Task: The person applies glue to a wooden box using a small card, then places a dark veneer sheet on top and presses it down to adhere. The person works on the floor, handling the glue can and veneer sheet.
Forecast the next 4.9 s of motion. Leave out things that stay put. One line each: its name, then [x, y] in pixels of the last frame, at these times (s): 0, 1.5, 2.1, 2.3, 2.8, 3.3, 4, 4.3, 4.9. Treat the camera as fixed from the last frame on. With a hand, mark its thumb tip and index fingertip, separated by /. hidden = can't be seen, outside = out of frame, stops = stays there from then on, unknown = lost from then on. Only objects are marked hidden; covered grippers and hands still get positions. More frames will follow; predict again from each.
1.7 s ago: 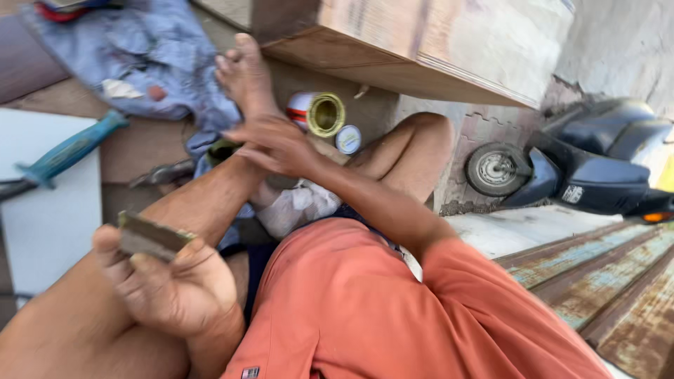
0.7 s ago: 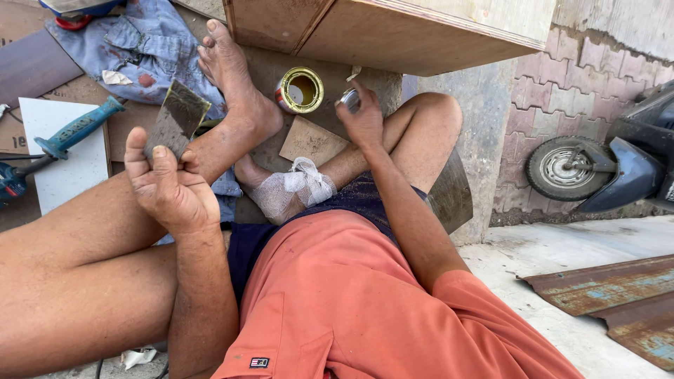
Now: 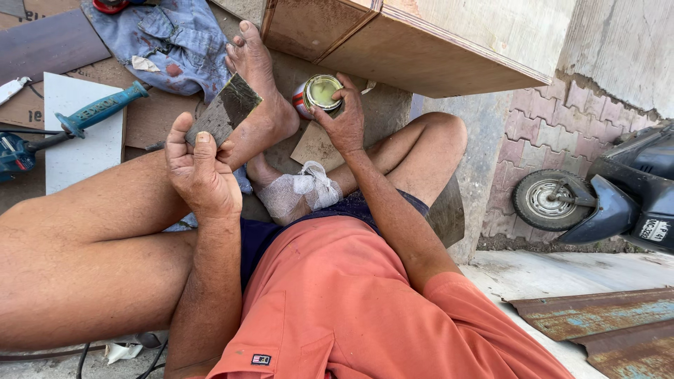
small grey glue spreader card: [224, 113] [245, 115] [249, 115] [250, 113] [249, 114] [249, 113] [253, 114] [252, 115] [259, 110]
round metal can lid: [324, 92] [342, 83] [329, 69] [325, 70] [330, 72] [347, 62] [330, 97] [328, 94] [322, 95]
left hand: [205, 135]/[185, 117] [226, 136]/[211, 119] [230, 132]/[216, 116] [230, 131]/[217, 116] [231, 131]/[218, 115] [231, 132]/[216, 115] [235, 130]/[221, 114] [234, 132]/[221, 116] [242, 127]/[230, 111]
right hand: [312, 107]/[334, 94] [338, 97]/[368, 68] [332, 74]/[333, 61] [330, 64]/[329, 66] [322, 63]/[333, 67] [347, 54]/[351, 44] [302, 121]/[327, 78] [297, 122]/[327, 75] [296, 136]/[325, 77]

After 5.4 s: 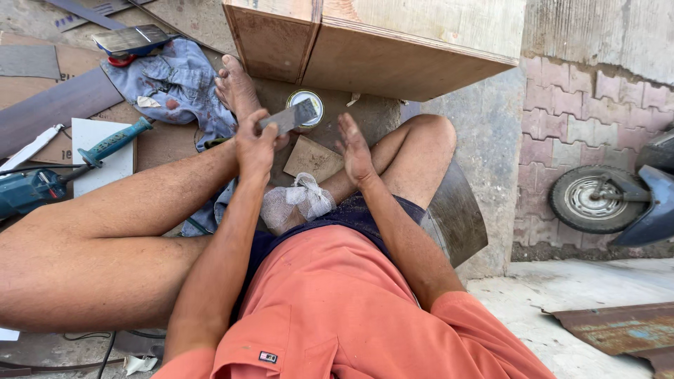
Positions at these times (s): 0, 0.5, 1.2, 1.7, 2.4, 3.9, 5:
small grey glue spreader card: [288, 117] [308, 101] [269, 94] hidden hidden hidden hidden
round metal can lid: [305, 108] [311, 109] [277, 99] hidden hidden hidden hidden
red and white glue can: [303, 111] [306, 111] [280, 104] hidden hidden outside outside
left hand: [274, 117]/[265, 102] [316, 137]/[313, 77] [275, 124]/[281, 64] [262, 64]/[221, 53] [243, 67]/[220, 57] [190, 73]/[181, 27] [240, 114]/[237, 108]
right hand: [352, 123]/[344, 106] [338, 132]/[325, 124] [309, 168]/[320, 131] [311, 159]/[331, 127] [301, 177]/[323, 140] [306, 190]/[316, 156] [303, 191]/[305, 164]

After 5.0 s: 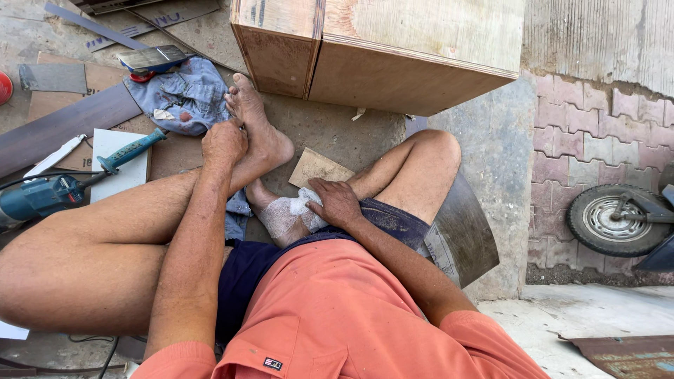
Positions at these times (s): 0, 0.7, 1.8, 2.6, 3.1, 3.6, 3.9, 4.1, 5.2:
blue cloth rag: [187, 97] [187, 97] [194, 115] [228, 165] [227, 167] [226, 163] [223, 164] [227, 166] [245, 179]
left hand: [246, 128]/[244, 123] [236, 121]/[237, 119] [134, 107]/[136, 103] [290, 172]/[284, 154] [290, 162]/[284, 153] [280, 156]/[277, 151] [296, 169]/[290, 150] [290, 163]/[288, 152] [293, 203]/[300, 189]
right hand: [306, 205]/[309, 177] [308, 203]/[310, 177] [308, 198]/[309, 171] [298, 137]/[258, 158] [304, 155]/[271, 162] [317, 159]/[303, 151] [311, 148]/[283, 154] [312, 154]/[281, 160] [296, 206]/[301, 178]

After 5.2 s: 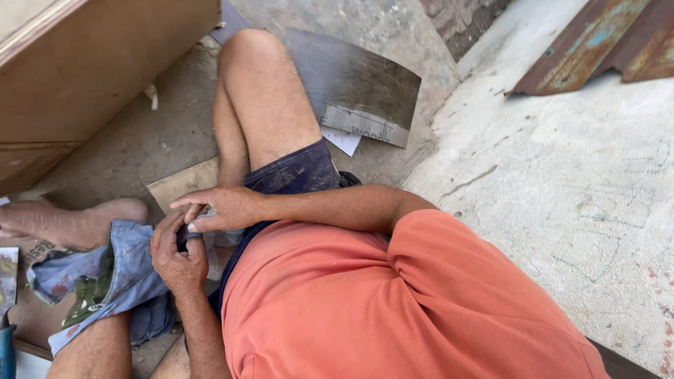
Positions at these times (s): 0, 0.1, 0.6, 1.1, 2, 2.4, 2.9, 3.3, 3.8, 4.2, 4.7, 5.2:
blue cloth rag: [114, 276] [119, 274] [126, 274] [123, 275] [121, 276] [121, 276] [134, 263] stops
dark wood-grain veneer sheet: [355, 87] [355, 87] [355, 87] [355, 87] [358, 95] [358, 91] [404, 56] outside outside outside [317, 31] [308, 44]
left hand: [191, 232]/[181, 216] [193, 232]/[185, 216] [208, 229]/[194, 225] [204, 232]/[194, 227] [203, 233]/[191, 228] [204, 231]/[192, 228] [215, 215]/[203, 210] [216, 207]/[209, 194] [196, 201]/[183, 187] [196, 203]/[184, 191] [141, 224]/[127, 221] [139, 222]/[118, 223]
right hand: [195, 233]/[170, 206] [201, 228]/[178, 202] [202, 242]/[173, 220] [213, 224]/[193, 208] [346, 130]/[342, 122] [352, 124]/[348, 116] [428, 49]/[430, 41] outside outside outside outside outside

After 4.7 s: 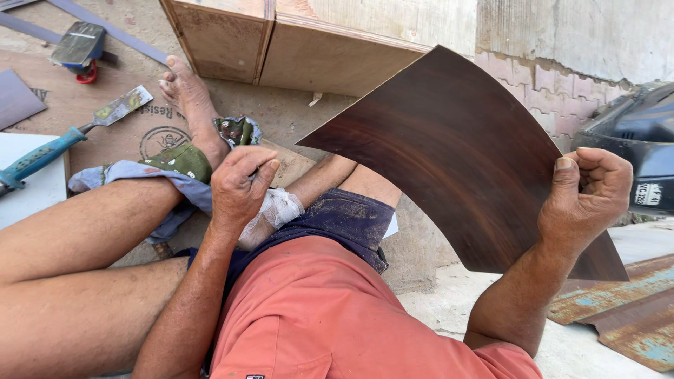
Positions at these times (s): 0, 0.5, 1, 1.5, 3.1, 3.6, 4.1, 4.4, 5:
dark wood-grain veneer sheet: [463, 158] [452, 159] [448, 163] [431, 196] [437, 138] [439, 117] [492, 51] outside outside
left hand: [275, 163]/[271, 154] [283, 161]/[278, 151] [286, 181]/[288, 171] [360, 262]/[391, 246] unknown
right hand: [565, 162]/[581, 161] [551, 158]/[571, 156] [530, 154]/[546, 150] [461, 149]/[462, 135] [467, 221]/[447, 219] [503, 219]/[480, 212] [623, 152]/[626, 132] [641, 31]/[636, 9] [599, 19]/[593, 4]

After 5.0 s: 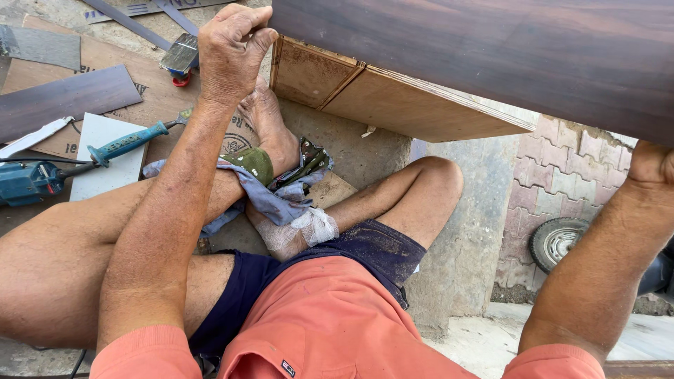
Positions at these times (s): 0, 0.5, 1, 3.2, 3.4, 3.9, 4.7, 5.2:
dark wood-grain veneer sheet: [484, 47] [477, 54] [478, 50] [376, 46] [380, 48] [414, 42] outside outside
left hand: [277, 32]/[270, 12] [277, 35]/[270, 18] [278, 36]/[272, 23] [212, 37]/[211, 39] [213, 36]/[214, 37] [249, 36]/[248, 26] [283, 28]/[274, 22] [282, 33]/[274, 26]
right hand: [662, 111]/[658, 95] [648, 113]/[646, 96] [643, 100]/[645, 80] [515, 103]/[515, 104] [516, 107]/[518, 101] [523, 102]/[535, 85] outside outside

